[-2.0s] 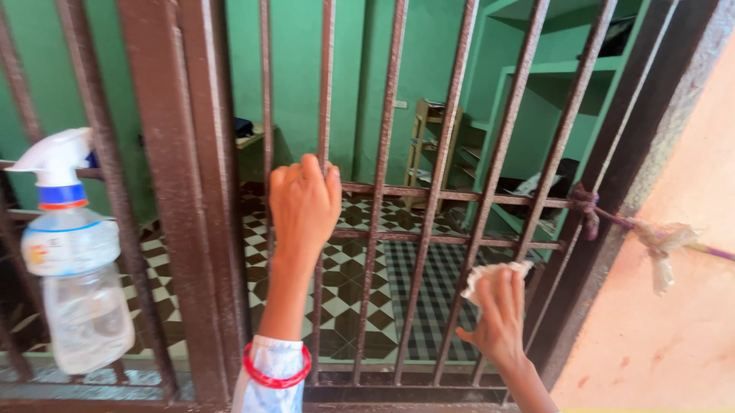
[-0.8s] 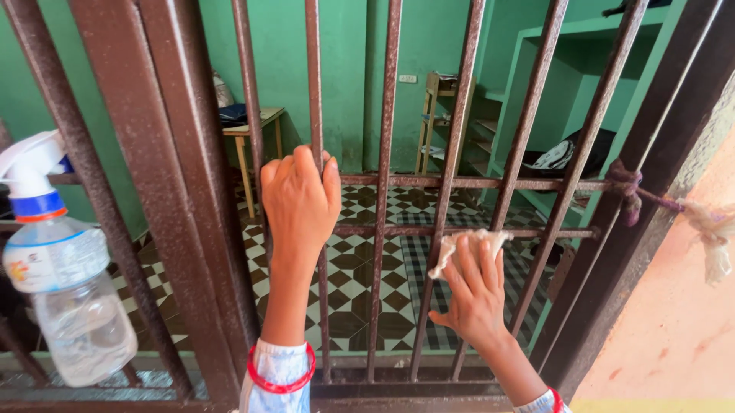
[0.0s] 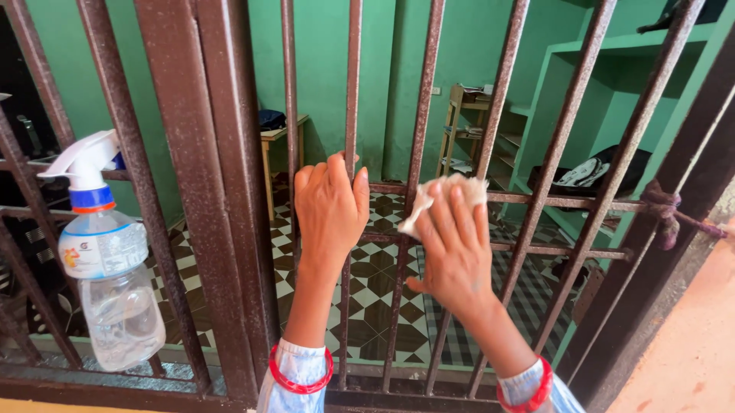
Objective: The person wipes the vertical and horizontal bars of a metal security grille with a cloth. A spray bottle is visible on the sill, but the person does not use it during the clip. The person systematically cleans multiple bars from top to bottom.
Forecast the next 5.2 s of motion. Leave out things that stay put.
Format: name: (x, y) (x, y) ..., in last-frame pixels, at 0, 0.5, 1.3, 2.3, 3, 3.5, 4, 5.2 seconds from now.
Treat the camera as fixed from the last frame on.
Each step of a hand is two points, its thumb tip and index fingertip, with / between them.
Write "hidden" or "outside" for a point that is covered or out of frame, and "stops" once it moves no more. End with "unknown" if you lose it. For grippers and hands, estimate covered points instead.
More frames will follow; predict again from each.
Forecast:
white cleaning cloth: (446, 201) (434, 276) (383, 231) (354, 220) (332, 363) (343, 399) (373, 371) (422, 398)
left hand: (363, 169)/(350, 160) (366, 167)/(350, 163) (361, 168)/(345, 177) (370, 164)/(346, 149) (363, 166)/(346, 175) (362, 163)/(346, 171) (360, 165)/(345, 174) (358, 165)/(342, 177)
right hand: (414, 287)/(420, 208) (410, 336)/(413, 280) (367, 307)/(362, 241) (310, 307)/(306, 230) outside/(318, 363) outside/(327, 403) (354, 392)/(352, 359) (403, 394)/(400, 384)

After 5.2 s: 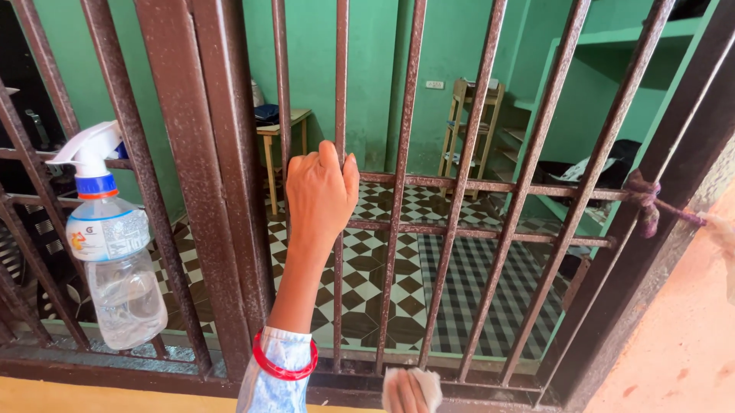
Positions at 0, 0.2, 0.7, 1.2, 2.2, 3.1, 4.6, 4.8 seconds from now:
white cleaning cloth: (415, 385) (449, 394) (447, 385) (487, 371) (534, 394) (569, 318) (360, 388) (320, 384)
right hand: (396, 382)/(394, 371) (420, 378)/(425, 369) (435, 385)/(434, 368) (470, 389)/(468, 357) (511, 379)/(511, 369) (532, 338)/(563, 290) (346, 409)/(349, 376) (303, 412)/(312, 381)

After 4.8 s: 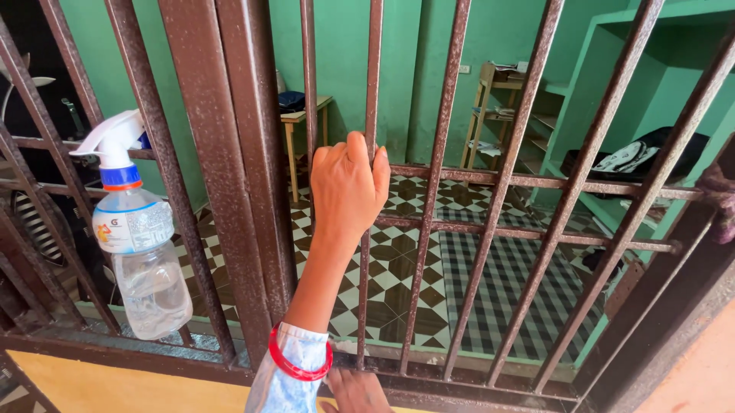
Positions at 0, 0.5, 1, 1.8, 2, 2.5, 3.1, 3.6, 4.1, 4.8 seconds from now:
white cleaning cloth: (347, 377) (433, 386) (509, 398) (336, 383) (366, 385) (507, 399) (552, 411) (732, 104) (666, 85) (607, 222)
left hand: (383, 147)/(367, 157) (382, 149)/(365, 156) (379, 149)/(365, 157) (383, 149)/(367, 159) (386, 150)/(369, 158) (387, 147)/(370, 154) (386, 149)/(370, 154) (384, 155)/(368, 141) (382, 160)/(366, 131) (387, 159)/(368, 153)
right hand: (329, 406)/(338, 375) (423, 396)/(430, 384) (484, 400)/(491, 386) (335, 401)/(342, 373) (371, 406)/(372, 373) outside/(511, 386) (549, 379)/(557, 352) (734, 131)/outside (660, 100)/(710, 18) (567, 254)/(618, 192)

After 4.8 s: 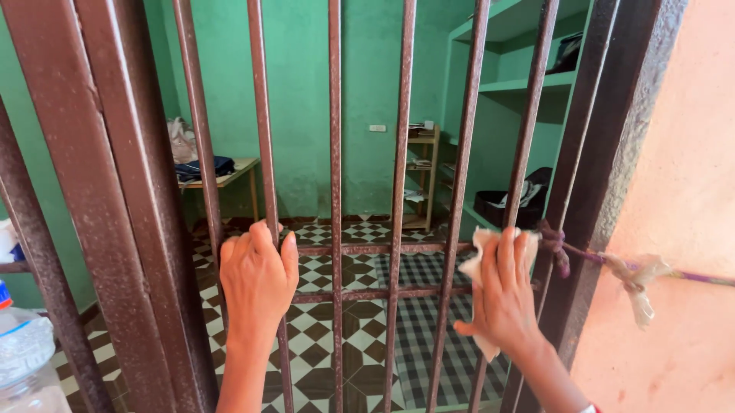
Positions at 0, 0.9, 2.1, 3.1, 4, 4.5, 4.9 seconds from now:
white cleaning cloth: (491, 266) (468, 344) (450, 215) (427, 331) (387, 184) (395, 269) (385, 346)
right hand: (468, 297)/(493, 241) (433, 380)/(472, 329) (451, 241)/(464, 195) (406, 345)/(446, 308) (369, 243)/(386, 170) (358, 348)/(383, 263) (349, 408)/(382, 332)

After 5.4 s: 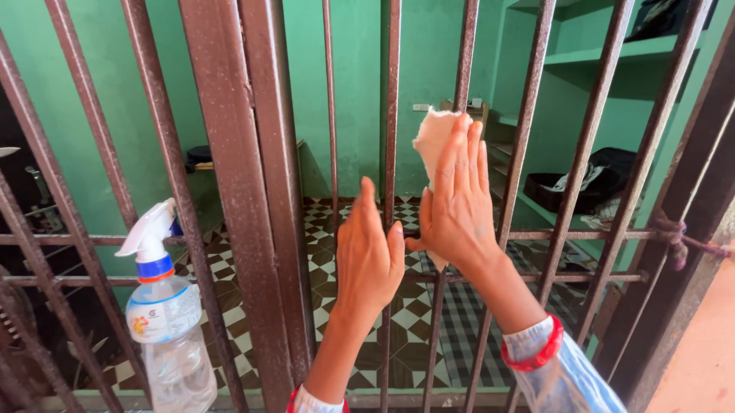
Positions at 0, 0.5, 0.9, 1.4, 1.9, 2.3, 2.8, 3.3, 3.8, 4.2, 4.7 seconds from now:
white cleaning cloth: (439, 147) (452, 140) (448, 131) (458, 226) (440, 314) (405, 124) (405, 195) (400, 247) (377, 324) (349, 126) (342, 179)
left hand: (403, 223)/(376, 184) (475, 189)/(443, 139) (460, 177)/(460, 135) (458, 249)/(457, 220) (436, 329)/(431, 304) (396, 168)/(402, 118) (399, 225)/(401, 189) (401, 273)/(400, 247) (376, 339)/(366, 313) (358, 158)/(318, 113) (348, 190)/(339, 163)
right hand: (428, 191)/(456, 128) (543, 187)/(589, 132) (564, 181)/(571, 151) (574, 180)/(581, 147) (573, 178)/(582, 148) (578, 180)/(587, 149) (584, 182)/(584, 152) (578, 178)/(578, 156) (580, 180)/(577, 160) (591, 182)/(592, 154) (584, 181)/(584, 157)

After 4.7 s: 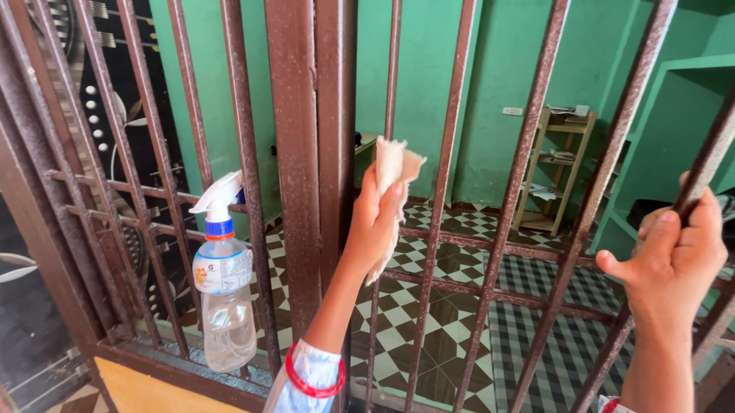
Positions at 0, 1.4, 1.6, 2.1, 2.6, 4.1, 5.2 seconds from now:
white cleaning cloth: (394, 174) (366, 324) (408, 229) (459, 201) (438, 290) (504, 241) (609, 181)
left hand: (397, 186)/(394, 159) (373, 331)/(358, 300) (419, 243)/(408, 215) (462, 230)/(449, 186) (432, 312)/(431, 286) (504, 273)/(506, 240) (590, 217)/(600, 181)
right hand: (673, 213)/(679, 185) (661, 211)/(669, 185) (660, 211)/(667, 185) (664, 216)/(670, 182) (660, 213)/(663, 182) (634, 252)/(642, 244) (731, 227)/outside

